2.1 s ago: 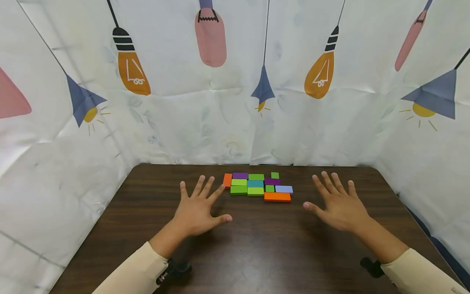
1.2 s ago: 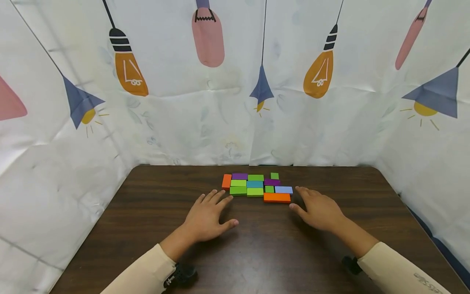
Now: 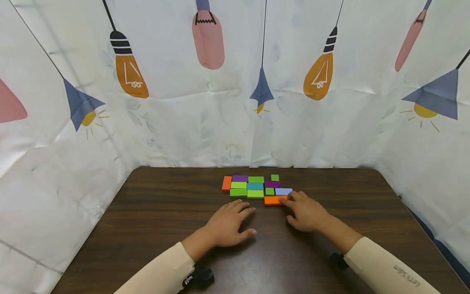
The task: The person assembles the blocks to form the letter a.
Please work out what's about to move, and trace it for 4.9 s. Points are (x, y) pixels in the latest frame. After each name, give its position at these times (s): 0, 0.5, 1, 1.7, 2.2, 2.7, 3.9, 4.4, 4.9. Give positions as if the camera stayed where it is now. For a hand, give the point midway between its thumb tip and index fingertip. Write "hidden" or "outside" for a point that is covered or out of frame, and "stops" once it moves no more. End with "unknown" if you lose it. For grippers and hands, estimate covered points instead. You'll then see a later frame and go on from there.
right hand: (278, 210) (280, 213) (280, 214) (275, 216) (275, 215) (276, 215) (264, 196) (262, 198) (262, 193)

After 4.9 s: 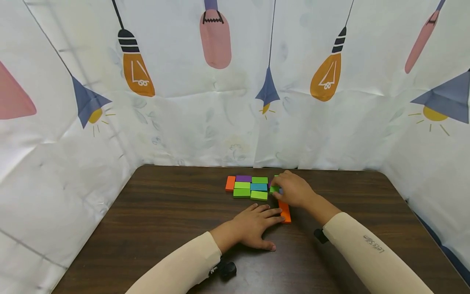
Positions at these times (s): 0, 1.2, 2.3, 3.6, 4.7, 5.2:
small green square block: (274, 189) (302, 207) (293, 227) (287, 227) stops
right hand: (266, 193) (295, 211) (291, 232) (285, 233) (278, 218) (278, 217)

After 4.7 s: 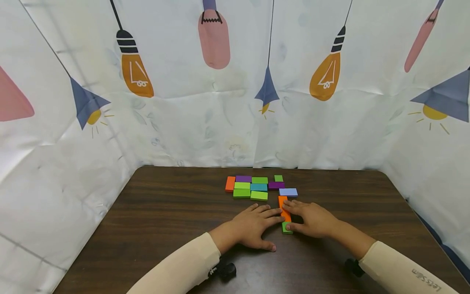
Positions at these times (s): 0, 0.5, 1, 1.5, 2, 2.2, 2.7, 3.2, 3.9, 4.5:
small green square block: (287, 228) (287, 227) (283, 225) (281, 223) (278, 222) stops
left hand: (275, 235) (253, 202) (251, 198) (254, 196) (254, 195) (254, 195) (254, 196) (240, 194) stops
right hand: (278, 219) (278, 217) (274, 215) (272, 214) stops

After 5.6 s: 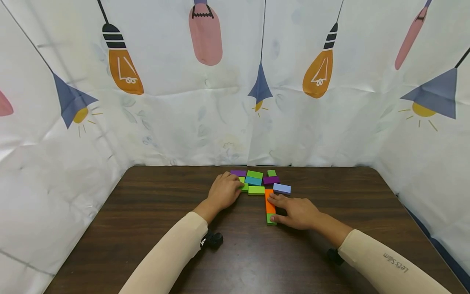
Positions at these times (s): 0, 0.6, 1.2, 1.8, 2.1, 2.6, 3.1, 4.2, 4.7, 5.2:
red-orange rectangular block: hidden hidden (224, 182) (222, 185) (219, 188) (226, 195) (240, 204) (259, 223) (265, 232) (267, 236)
left hand: (235, 190) (227, 185) (218, 185) (213, 187) (210, 190) (217, 199) (232, 209) (250, 229) (256, 237) (259, 242)

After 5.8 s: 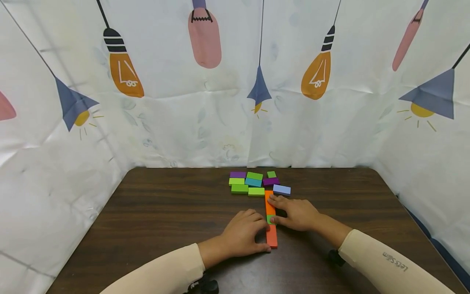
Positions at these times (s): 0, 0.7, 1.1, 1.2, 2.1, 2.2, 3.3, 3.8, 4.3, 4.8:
lime green rectangular block: (237, 181) (237, 181) (237, 181) (237, 181) (238, 182) (238, 182) (216, 185) (215, 191) (218, 195) (230, 202)
left hand: (264, 242) (265, 243) (259, 228) (255, 222) (232, 190) (231, 189) (209, 190) (206, 195) (210, 199) (222, 206)

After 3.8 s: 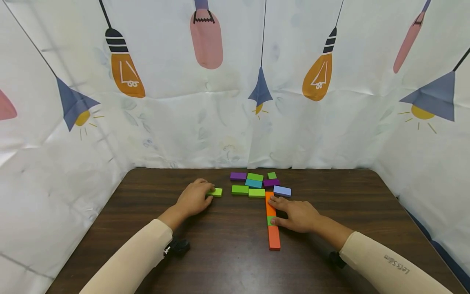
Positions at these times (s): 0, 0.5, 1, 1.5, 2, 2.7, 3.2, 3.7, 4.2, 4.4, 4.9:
lime green rectangular block: (215, 192) (218, 196) (230, 203) (240, 209) (249, 215) (255, 220) stops
left hand: (206, 196) (210, 200) (223, 207) (232, 213) (242, 219) (249, 224) (251, 225) (252, 225) (252, 222) (249, 215) (235, 193)

